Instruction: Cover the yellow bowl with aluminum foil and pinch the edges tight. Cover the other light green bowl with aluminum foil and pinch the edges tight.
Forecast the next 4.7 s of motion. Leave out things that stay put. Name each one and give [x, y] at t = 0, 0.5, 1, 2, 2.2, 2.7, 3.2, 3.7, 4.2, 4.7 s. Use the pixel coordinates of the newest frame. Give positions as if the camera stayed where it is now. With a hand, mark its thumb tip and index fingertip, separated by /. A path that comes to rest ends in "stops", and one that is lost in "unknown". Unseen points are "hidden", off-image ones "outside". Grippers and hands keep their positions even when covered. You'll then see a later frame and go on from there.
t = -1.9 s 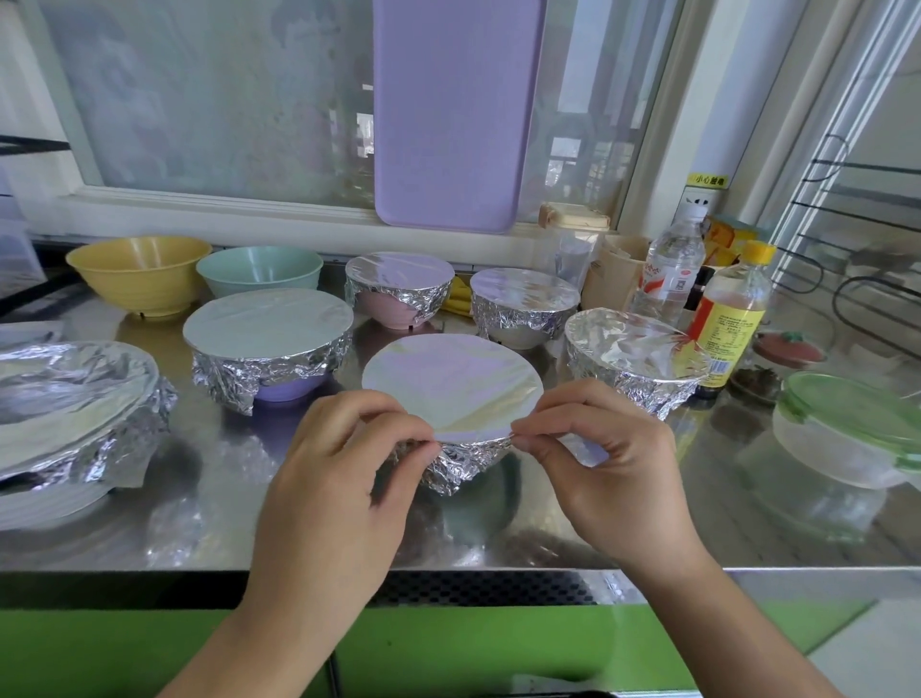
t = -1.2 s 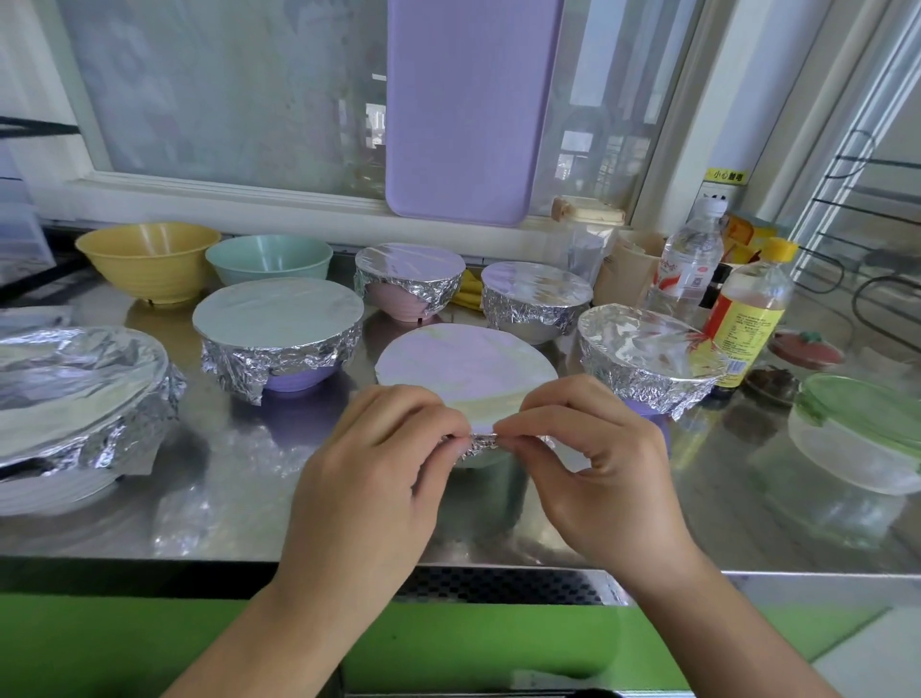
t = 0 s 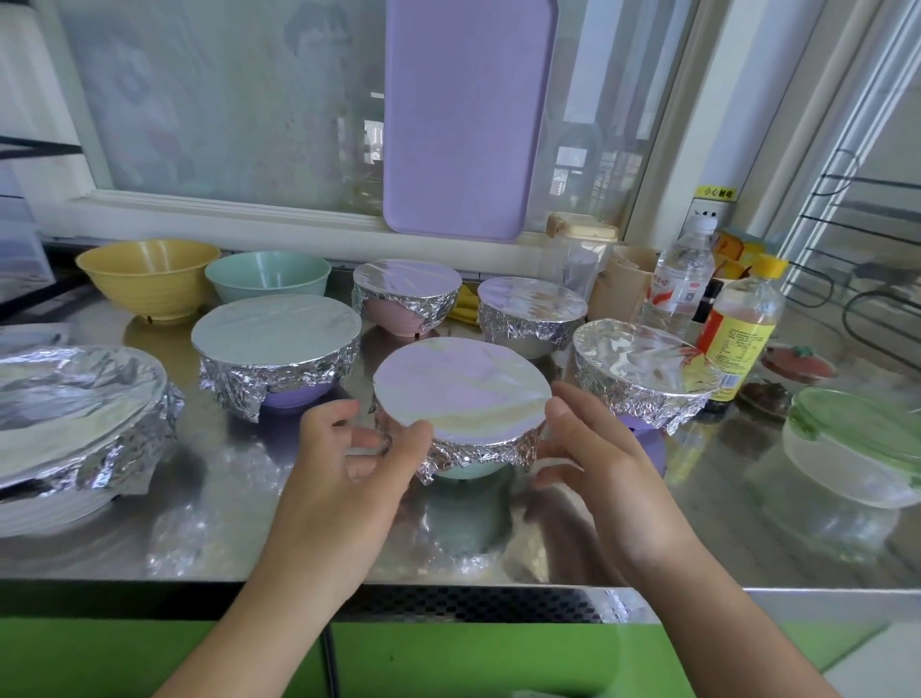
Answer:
foil-covered light green bowl: [462, 406] [451, 367] [442, 347] stops
yellow bowl: [150, 276] [150, 276] [150, 276] [150, 276] [150, 274] [151, 268] [132, 237] [426, 281] [530, 460] [535, 437]
left hand: [430, 427]/[373, 401] [411, 367]/[414, 369] [407, 353]/[415, 358] unknown
right hand: [549, 411]/[539, 387] [509, 372]/[483, 375] [495, 352]/[467, 369] [141, 271]/[135, 272] unknown

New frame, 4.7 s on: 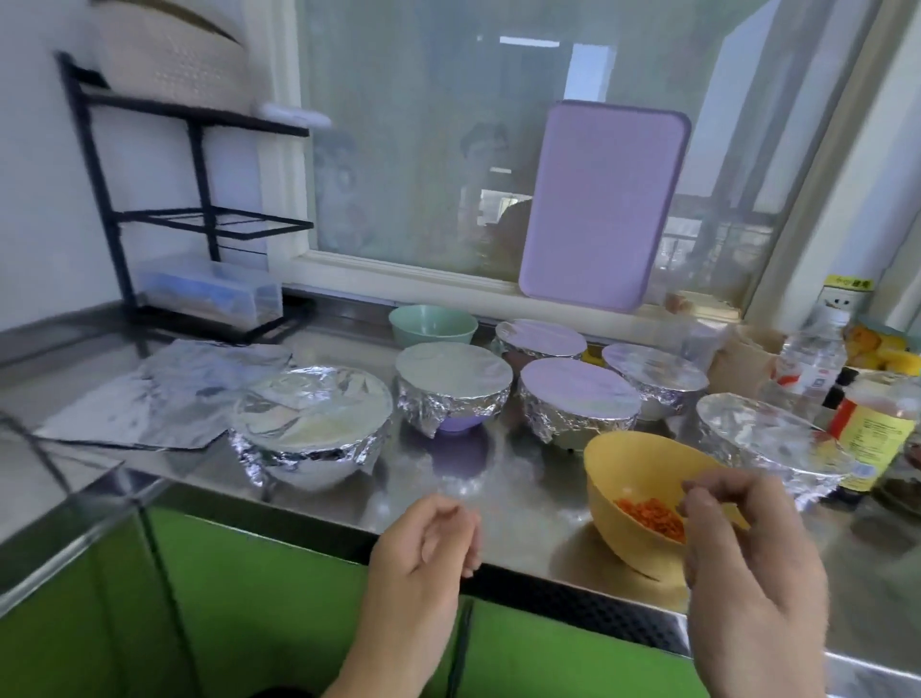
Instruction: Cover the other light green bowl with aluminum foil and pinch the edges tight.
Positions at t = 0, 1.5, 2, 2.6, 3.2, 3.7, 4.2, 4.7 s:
large foil-covered purple bowl: [453, 384] [453, 384] [413, 364] [354, 388] stops
aluminum foil sheet: [166, 393] [166, 393] [166, 393] [166, 393] [157, 380] [117, 380] [134, 415] [135, 419]
left hand: [467, 518]/[485, 544] [335, 355]/[334, 361] [448, 397]/[410, 353] [193, 440]/[200, 404] [150, 418]/[153, 428] [75, 399]/[118, 436] [65, 469]/outside [27, 427]/[33, 440]
right hand: [692, 498]/[689, 488] [402, 335]/[391, 330] [469, 343]/[470, 361] [254, 375]/[235, 359] [190, 421]/[183, 429] [152, 405]/[140, 410] [180, 465]/[170, 473] [191, 474]/[185, 473]

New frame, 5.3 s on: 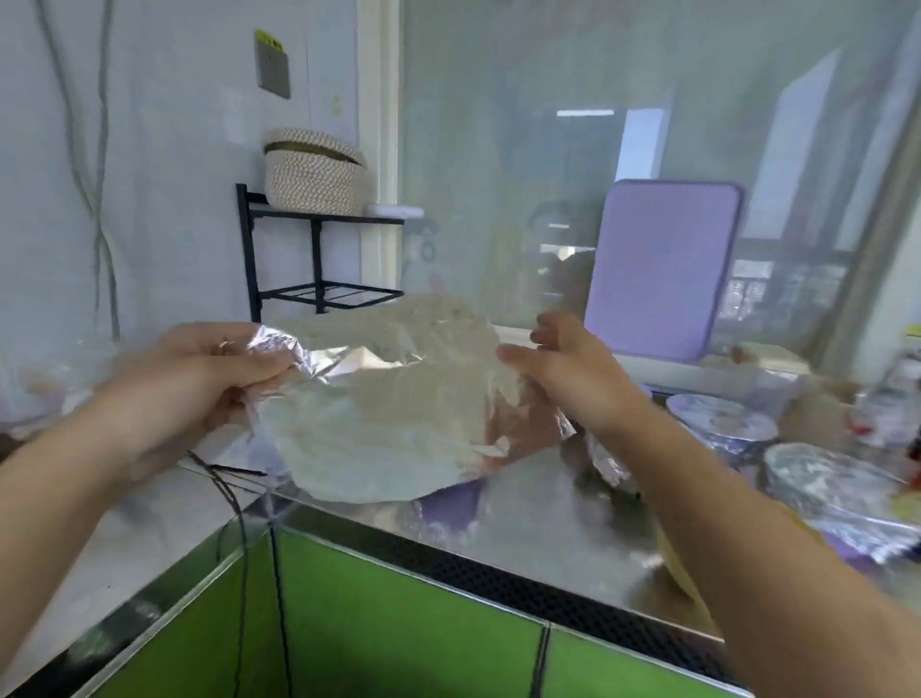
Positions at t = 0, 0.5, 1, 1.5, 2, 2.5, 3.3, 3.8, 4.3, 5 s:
aluminum foil sheet: [403, 403] [770, 513] [746, 549] [739, 555] [727, 555] [735, 556] [747, 558] [722, 534] [736, 530] [726, 545]
left hand: [307, 361]/[307, 362] [650, 458]/[656, 473] [637, 505]/[655, 519] [682, 462]/[682, 433] [723, 518]/[705, 476] [713, 515]/[708, 515] [738, 530]/[715, 522] [723, 518]/[695, 471] [785, 541]/[703, 465] [797, 620]/[696, 467]
right hand: [496, 347]/[530, 321] [872, 532]/[870, 535] [834, 555]/[852, 572] [856, 509]/[855, 510] [735, 515]/[717, 523] [740, 506]/[731, 513] [743, 479]/[733, 493] [731, 520]/[727, 534] [765, 544]/[773, 569] [722, 503]/[709, 506]

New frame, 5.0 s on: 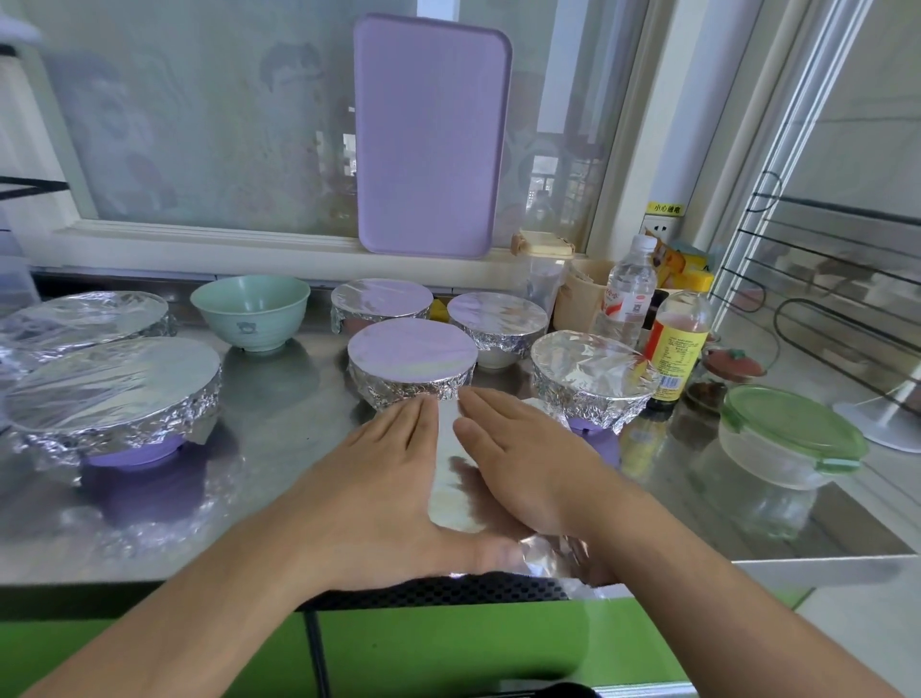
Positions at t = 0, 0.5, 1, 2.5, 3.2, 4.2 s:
aluminum foil sheet: [455, 478] [450, 482] [465, 468] [461, 480] [450, 470] [475, 517]
left hand: [516, 552]/[435, 383] [516, 555]/[446, 375] [514, 552]/[430, 377] [533, 543]/[464, 380] [501, 551]/[425, 378] [492, 425]/[461, 381]
right hand: [461, 422]/[461, 420] [451, 426]/[442, 416] [491, 447]/[493, 417] [463, 429]/[454, 429] [462, 455]/[478, 433] [471, 430]/[455, 432]

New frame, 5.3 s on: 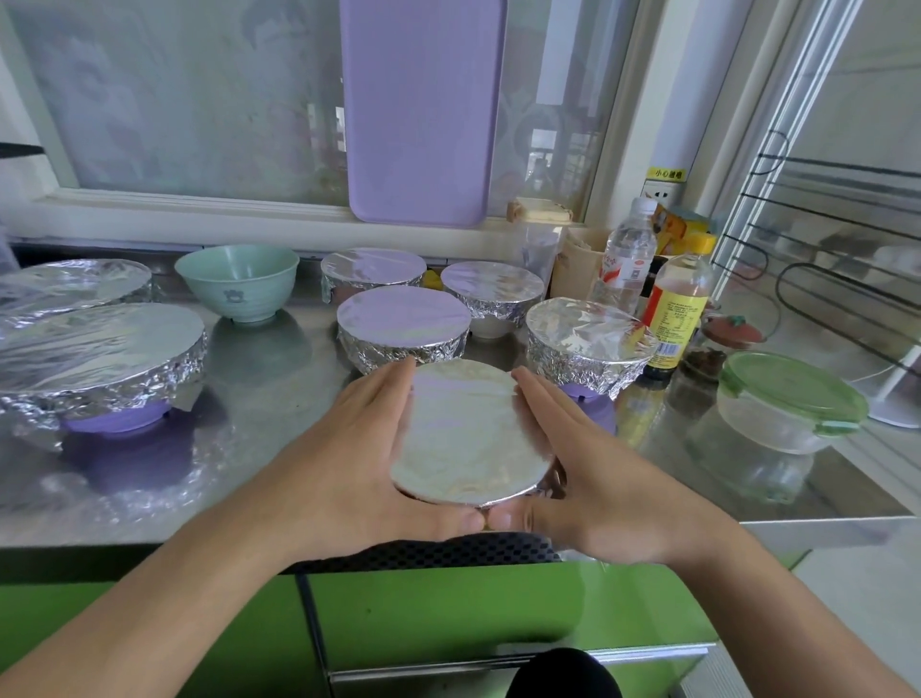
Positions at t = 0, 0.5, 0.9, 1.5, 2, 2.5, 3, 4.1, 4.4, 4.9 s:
yellow bowl: [471, 453] [469, 453] [479, 446] [471, 448] [460, 452] [462, 456] [458, 458] [446, 453] stops
aluminum foil sheet: [469, 435] [468, 435] [481, 426] [468, 438] [460, 440] [462, 439] [458, 441] [445, 438] [440, 441] [448, 439]
left hand: [487, 532]/[420, 344] [474, 538]/[418, 347] [528, 477]/[428, 328] [519, 513]/[440, 342] [466, 515]/[411, 357] [498, 528]/[394, 356] [472, 535]/[399, 350] [436, 552]/[404, 338] [446, 567]/[396, 327] [484, 525]/[398, 338]
right hand: [489, 523]/[510, 357] [516, 498]/[523, 364] [496, 525]/[533, 356] [485, 412]/[480, 363] [496, 485]/[514, 367] [475, 526]/[526, 361] [508, 503]/[526, 384] [497, 513]/[505, 383] [481, 516]/[504, 368] [487, 545]/[530, 467]

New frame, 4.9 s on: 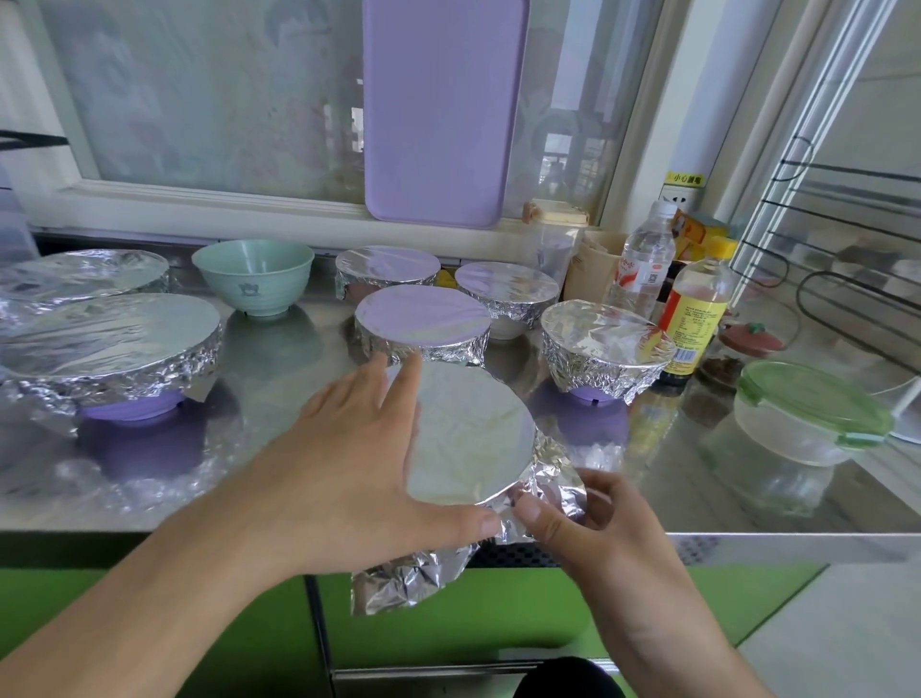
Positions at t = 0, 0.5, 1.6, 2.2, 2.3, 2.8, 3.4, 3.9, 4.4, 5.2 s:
yellow bowl: [462, 450] [463, 453] [465, 454] [463, 455] [461, 452] [449, 460] [431, 445] [413, 442] [406, 432] [363, 443]
aluminum foil sheet: [465, 438] [468, 439] [469, 439] [464, 440] [463, 437] [449, 445] [431, 433] [413, 427] [405, 418] [361, 419]
left hand: [501, 525]/[416, 334] [498, 522]/[423, 344] [495, 527]/[426, 345] [483, 535]/[432, 348] [478, 535]/[432, 348] [438, 561]/[435, 342] [477, 503]/[417, 336] [443, 516]/[374, 347] [449, 497]/[368, 339] [365, 500]/[348, 345]
right hand: [504, 546]/[545, 469] [448, 599]/[451, 571] [373, 561]/[366, 600] [530, 476]/[539, 441] [531, 480]/[538, 442] [500, 470]/[494, 356] [463, 430]/[472, 391] [432, 475]/[433, 386] [422, 462]/[423, 385] [369, 469]/[398, 376]

